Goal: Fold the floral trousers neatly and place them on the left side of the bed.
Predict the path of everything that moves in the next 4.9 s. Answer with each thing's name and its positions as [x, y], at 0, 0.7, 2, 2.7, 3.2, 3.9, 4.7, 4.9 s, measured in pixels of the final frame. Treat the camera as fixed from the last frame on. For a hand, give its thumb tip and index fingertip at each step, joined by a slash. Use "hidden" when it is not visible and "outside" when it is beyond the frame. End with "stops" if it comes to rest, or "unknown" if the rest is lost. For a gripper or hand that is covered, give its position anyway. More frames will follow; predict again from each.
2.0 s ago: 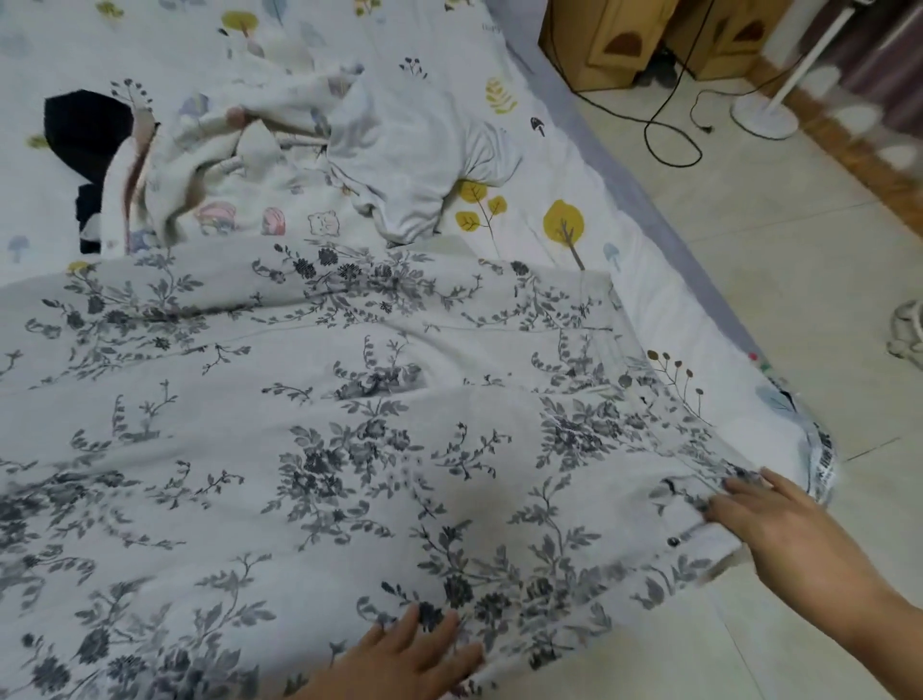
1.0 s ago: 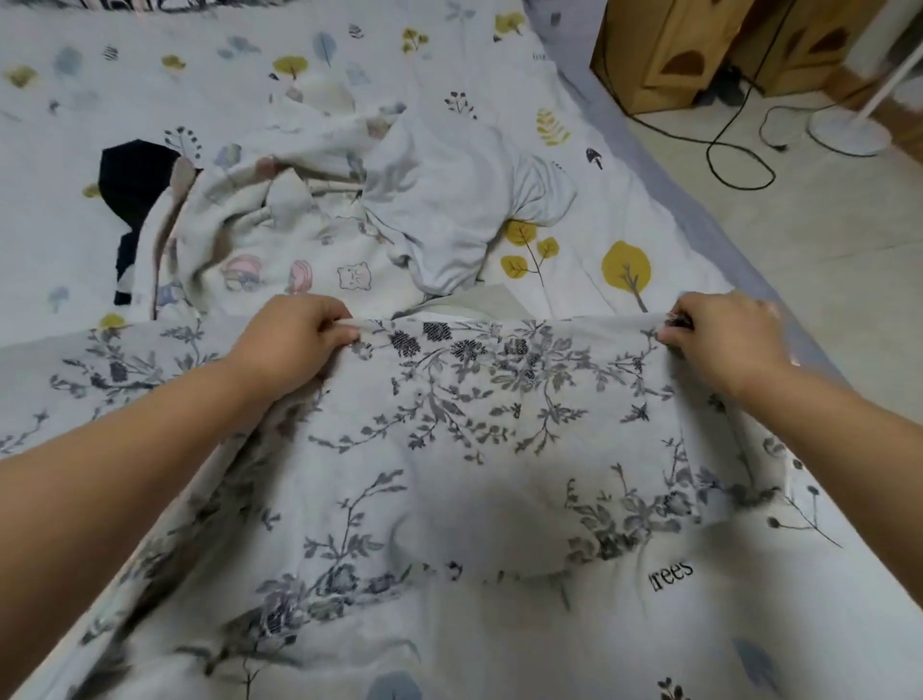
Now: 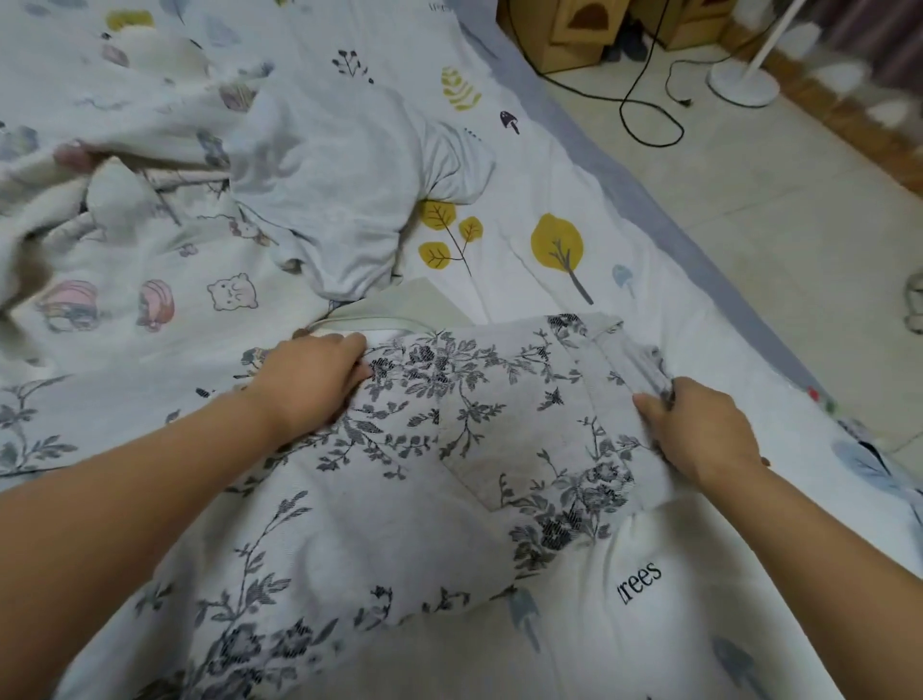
grey floral trousers: [389, 498] [447, 555] [417, 525] [418, 545] [283, 597] outside [14, 610] [48, 591]
left hand: [374, 355]/[349, 358] [479, 400]/[467, 395] [362, 385]/[340, 410] [411, 475]/[412, 413] [211, 558]/[212, 519] outside outside outside
right hand: [637, 391]/[667, 412] [748, 406]/[783, 394] [618, 368]/[625, 382] [505, 466]/[535, 406] [472, 558]/[459, 555] [154, 674]/[109, 658] [166, 405]/[208, 376] [164, 422]/[218, 384]

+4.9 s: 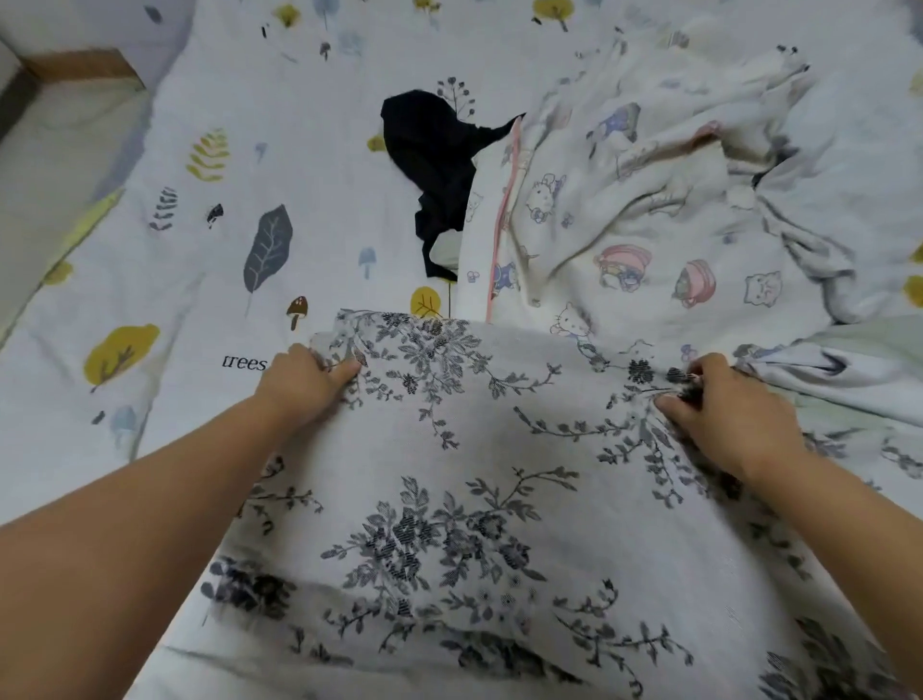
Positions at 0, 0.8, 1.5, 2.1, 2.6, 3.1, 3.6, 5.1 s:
grey floral trousers: [534, 498] [469, 514] [496, 532] [517, 560] [511, 590] [434, 576] [397, 552] [391, 583]
left hand: [357, 357]/[314, 375] [182, 369]/[145, 386] [180, 520]/[178, 531] [177, 572]/[158, 591] [119, 583]/[84, 538] [259, 549]/[227, 484] [181, 388]/[166, 400] [158, 583]/[114, 607]
right hand: [653, 391]/[695, 369] [567, 375]/[618, 400] [368, 621]/[363, 564] outside/[409, 620] outside/[332, 633] [452, 550]/[483, 470] [443, 379]/[449, 403] [340, 488]/[345, 469]

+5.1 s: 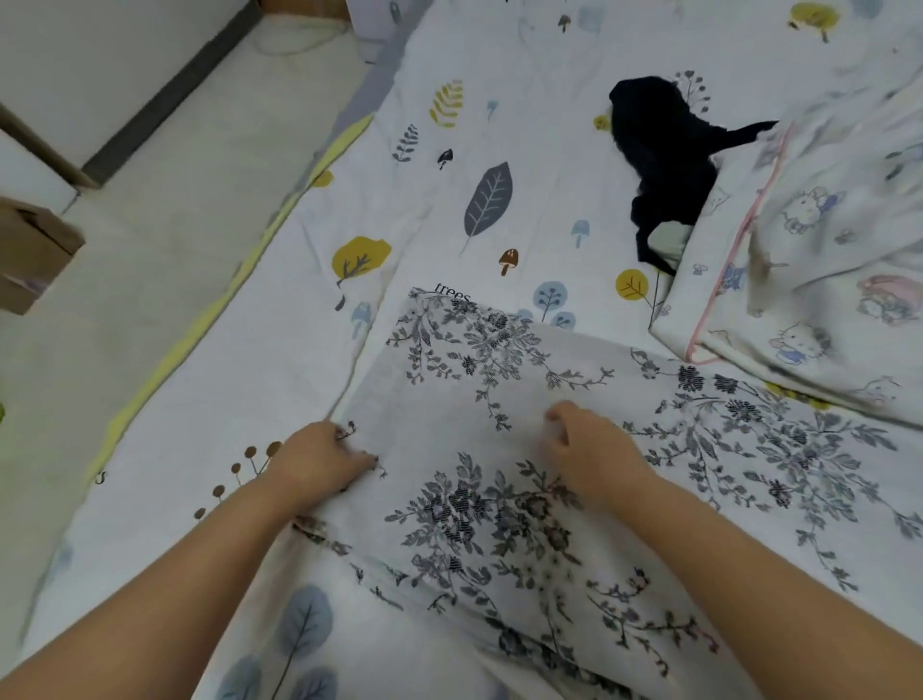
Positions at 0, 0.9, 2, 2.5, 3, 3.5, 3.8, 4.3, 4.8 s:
grey floral trousers: [577, 520] [770, 590] outside outside outside outside outside outside outside
left hand: [375, 451]/[347, 458] [704, 659]/[662, 621] outside/[904, 517] [778, 432]/[755, 378] [831, 467]/[820, 395] [722, 468]/[694, 472] [710, 461]/[696, 476] [691, 459]/[688, 467] [704, 442]/[690, 446]
right hand: [547, 424]/[544, 410] [654, 397]/[670, 368] outside outside outside outside outside outside outside

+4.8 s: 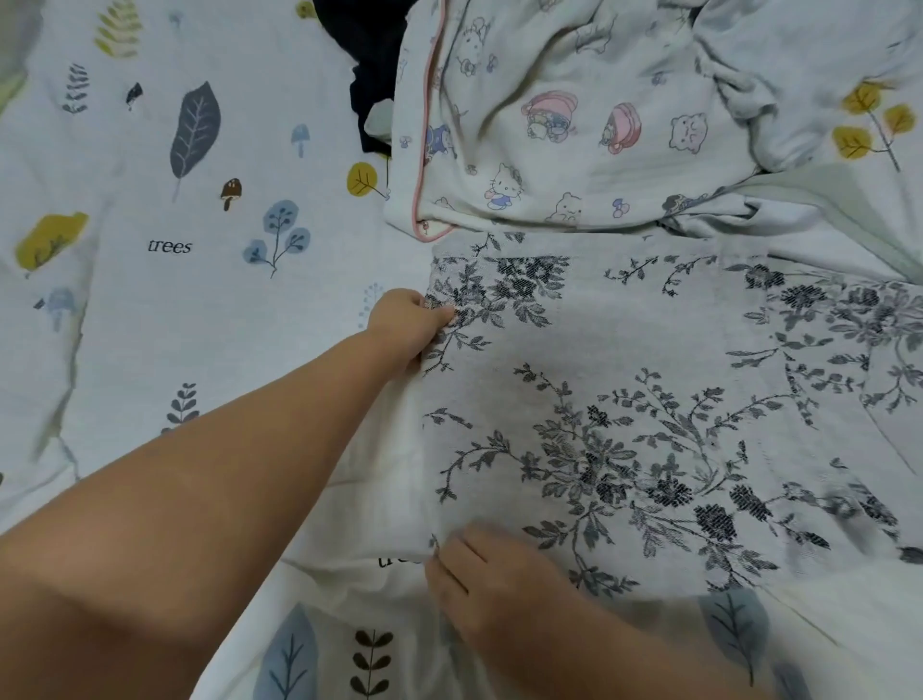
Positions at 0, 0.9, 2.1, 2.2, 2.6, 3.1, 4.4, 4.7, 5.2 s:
grey floral trousers: [649, 411] [660, 408] [544, 424] [548, 424] [560, 420] [575, 420] [566, 409] [499, 434] [473, 453]
left hand: [451, 310]/[425, 319] [448, 297]/[426, 303] [379, 279]/[362, 268] [377, 265]/[359, 264] [437, 277]/[420, 247] [552, 388]/[544, 321] [478, 131]/[559, 219] [455, 368]/[446, 311] [524, 380]/[521, 311]
right hand: [452, 573]/[438, 578] [465, 580]/[460, 522] [561, 431]/[612, 421] [568, 428]/[607, 415] [608, 399]/[654, 357] [583, 477]/[626, 408] [585, 466]/[570, 449] [428, 494]/[417, 469] [550, 390]/[595, 323]

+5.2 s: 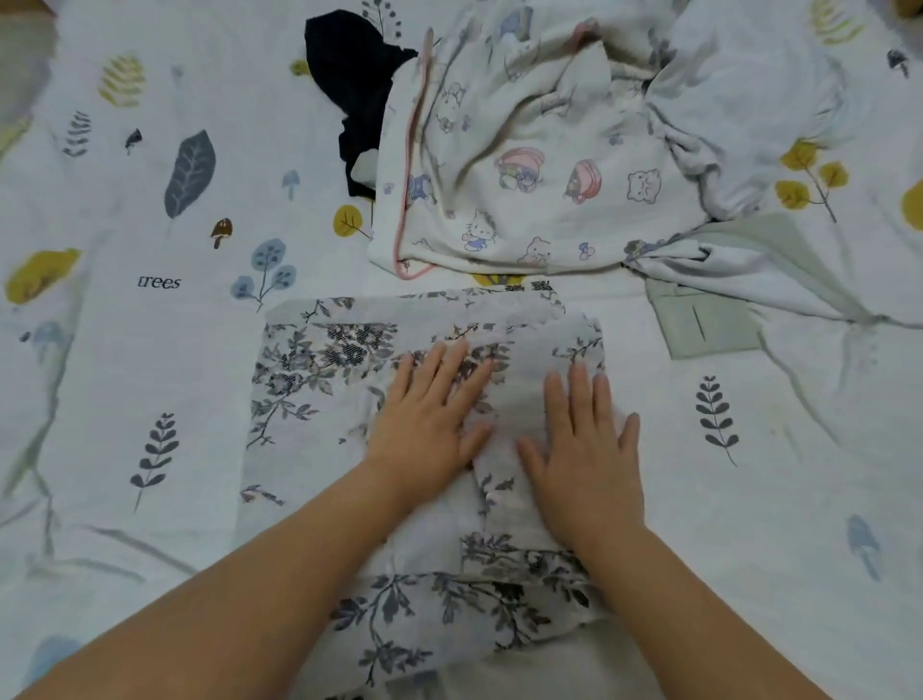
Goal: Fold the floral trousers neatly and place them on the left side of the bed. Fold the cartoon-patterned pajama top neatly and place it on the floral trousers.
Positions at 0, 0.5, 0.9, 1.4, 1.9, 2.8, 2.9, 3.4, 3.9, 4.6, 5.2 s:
grey floral trousers: [447, 483] [446, 481] [450, 484] [463, 475] [498, 449] [53, 383] [55, 360] [90, 362] stops
left hand: [496, 412]/[493, 347] [468, 445]/[451, 374] [461, 443]/[446, 376] [349, 418]/[270, 437] [338, 422]/[266, 408] outside outside outside outside outside [5, 270]/[65, 265]
right hand: [521, 422]/[562, 358] [482, 505]/[511, 469] [478, 502]/[499, 439] [563, 418]/[587, 410] [537, 401]/[559, 377] outside outside outside outside outside [302, 302]/[311, 295]

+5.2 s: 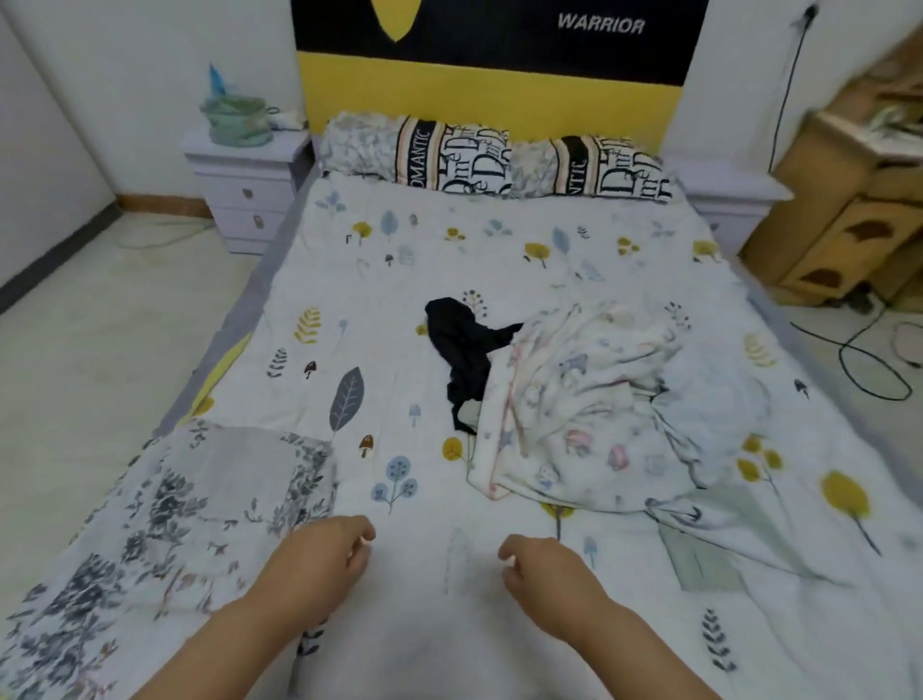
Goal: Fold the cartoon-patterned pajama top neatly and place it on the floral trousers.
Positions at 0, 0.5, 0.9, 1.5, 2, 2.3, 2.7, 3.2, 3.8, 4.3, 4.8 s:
cartoon-patterned pajama top: [577, 404] [577, 404] [570, 411] [585, 417] [676, 365] [888, 288] [894, 361] [761, 406] [734, 354] [847, 341] [852, 352]
left hand: [371, 525]/[381, 517] [568, 472]/[566, 469] [561, 436]/[548, 412] [597, 394]/[605, 401] [815, 176]/[841, 168] [915, 234]/[860, 146] outside unknown
right hand: [504, 556]/[493, 542] [692, 480]/[677, 476] [635, 423]/[625, 377] [617, 427]/[623, 426] [823, 241]/[810, 237] outside outside outside outside unknown

